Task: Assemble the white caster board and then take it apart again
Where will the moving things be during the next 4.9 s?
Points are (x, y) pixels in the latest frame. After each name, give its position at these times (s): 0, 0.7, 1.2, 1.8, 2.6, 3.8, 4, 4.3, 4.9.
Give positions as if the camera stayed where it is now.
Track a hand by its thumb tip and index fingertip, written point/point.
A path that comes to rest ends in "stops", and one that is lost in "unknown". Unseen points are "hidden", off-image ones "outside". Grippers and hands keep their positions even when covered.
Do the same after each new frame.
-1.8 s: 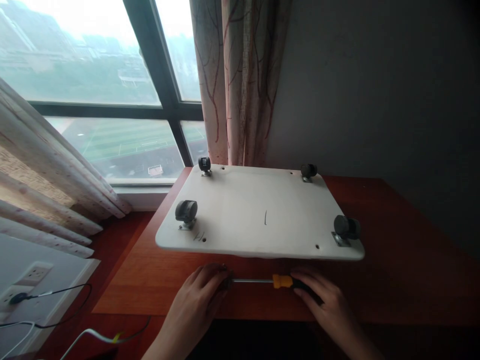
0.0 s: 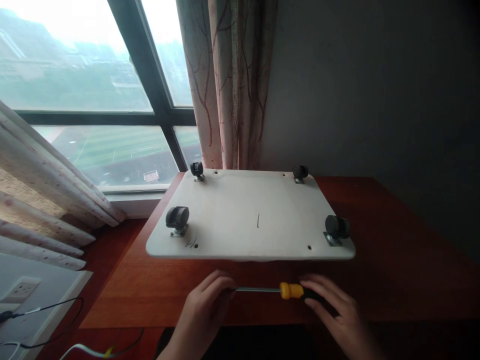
yellow and black screwdriver: (288, 291) (319, 306) (315, 306) (352, 291) (365, 217) (344, 226) (342, 225) (340, 226) (345, 226)
metal screw: (232, 290) (246, 294) (244, 297) (280, 288) (312, 240) (315, 253) stops
left hand: (230, 291)/(235, 293) (249, 297)/(245, 281) (248, 298)/(253, 293) (282, 292)/(288, 286) (319, 245)/(323, 244) (249, 281)/(258, 254) (248, 281)/(258, 254) (247, 282)/(258, 256) (244, 283)/(257, 255)
right hand: (309, 298)/(301, 284) (351, 311)/(344, 295) (348, 311)/(345, 301) (387, 297)/(377, 255) (362, 193)/(346, 166) (357, 207)/(336, 192) (359, 209)/(336, 197) (349, 210)/(338, 202) (361, 212)/(342, 194)

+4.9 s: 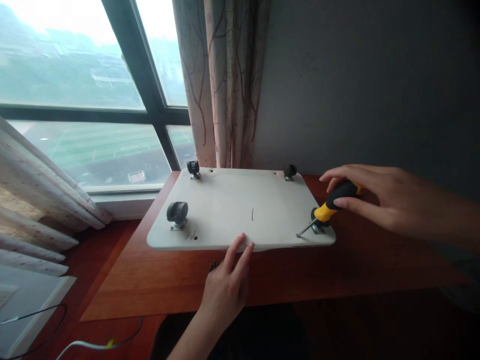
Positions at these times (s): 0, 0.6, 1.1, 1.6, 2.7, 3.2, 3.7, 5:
yellow and black screwdriver: (324, 212) (328, 216) (329, 218) (330, 215) (331, 216) (332, 216) (332, 217) (304, 258)
left hand: (240, 270)/(252, 244) (241, 269)/(252, 244) (243, 270)/(253, 244) (212, 272)/(224, 261) (208, 279)/(220, 278) (217, 279)/(228, 276) (227, 273)/(235, 271) (252, 283)/(257, 285)
right hand: (336, 200)/(322, 187) (348, 209)/(325, 197) (338, 202)/(326, 184) (344, 201)/(329, 184) (344, 203)/(333, 188) (345, 204)/(333, 188) (350, 204)/(336, 189) (330, 251)/(314, 233)

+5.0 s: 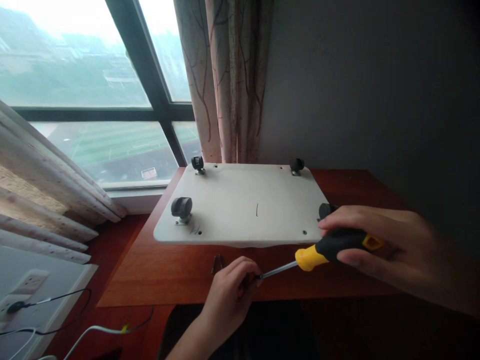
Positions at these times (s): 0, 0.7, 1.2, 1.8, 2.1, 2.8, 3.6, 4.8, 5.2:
yellow and black screwdriver: (310, 257) (298, 168) (294, 136) (293, 140) (293, 140) (295, 142) (295, 141) (291, 141) (291, 142)
metal screw: (257, 279) (288, 165) (284, 164) (282, 166) stops
left hand: (256, 279)/(261, 281) (285, 166)/(294, 161) (281, 163)/(287, 160) (277, 165)/(283, 162) (272, 181)/(273, 176) (198, 257)/(205, 239) (199, 256)/(205, 238) (199, 258)/(202, 240) (186, 261)/(189, 260)

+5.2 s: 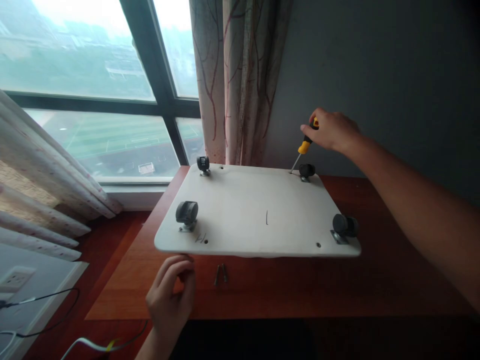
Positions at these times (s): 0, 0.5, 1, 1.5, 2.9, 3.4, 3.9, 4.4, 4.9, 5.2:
yellow and black screwdriver: (304, 147) (303, 147) (302, 153) (300, 148) (305, 146) (305, 146) (303, 146) (301, 146) (305, 193) (279, 273)
left hand: (189, 270)/(192, 270) (185, 260)/(188, 261) (187, 264)/(187, 257) (188, 263)/(190, 261) (164, 249)/(175, 250) (163, 249)/(174, 249) (164, 249)/(167, 245) (190, 264)/(190, 260) (209, 281)/(215, 274) (213, 292)/(220, 280)
right hand: (301, 129)/(309, 125) (301, 128)/(306, 121) (304, 138)/(300, 128) (298, 134)/(296, 124) (304, 131)/(308, 123) (303, 131)/(311, 124) (303, 131)/(307, 119) (299, 129)/(310, 124) (332, 168)/(329, 157) (304, 260)/(300, 237)

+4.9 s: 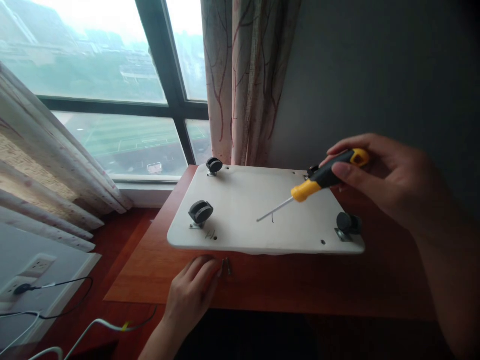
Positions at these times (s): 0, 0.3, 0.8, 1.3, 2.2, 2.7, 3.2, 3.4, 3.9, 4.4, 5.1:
yellow and black screwdriver: (306, 190) (279, 261) (187, 271) (185, 273) (181, 275) (180, 275) (153, 245) (177, 221) (199, 214) (201, 214) (208, 198)
metal screw: (229, 267) (229, 267) (229, 267) (229, 265) (212, 239) (212, 239) (212, 239) (214, 239) stops
left hand: (215, 271)/(220, 265) (218, 281)/(225, 271) (201, 274)/(176, 240) unknown
right hand: (331, 166)/(330, 156) (303, 250)/(300, 230) (233, 288)/(225, 283) (238, 279)/(226, 281) (212, 235)/(215, 236) (219, 226)/(210, 218) (250, 268)/(241, 267) (258, 268)/(251, 268) (260, 266)/(251, 267) (260, 267)/(251, 267) (284, 278)/(277, 266)

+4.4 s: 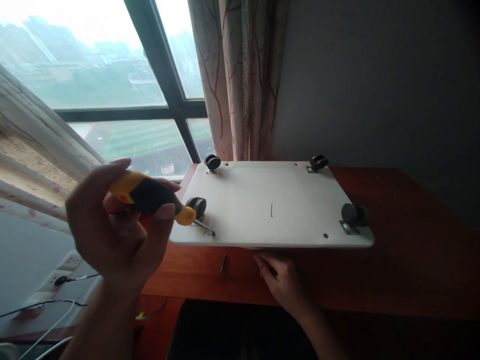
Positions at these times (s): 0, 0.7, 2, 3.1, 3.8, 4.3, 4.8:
yellow and black screwdriver: (179, 212) (188, 195) (191, 205) (191, 206) (186, 207) (189, 211) (190, 209)
left hand: (185, 213)/(122, 171) (191, 179)/(158, 133) (174, 178)/(163, 150) (198, 192)/(158, 158) (156, 188)/(148, 156) (183, 195)/(153, 168) (194, 196)/(147, 168)
right hand: (259, 261)/(251, 261) (283, 273)/(274, 261) (285, 262)/(279, 242) stops

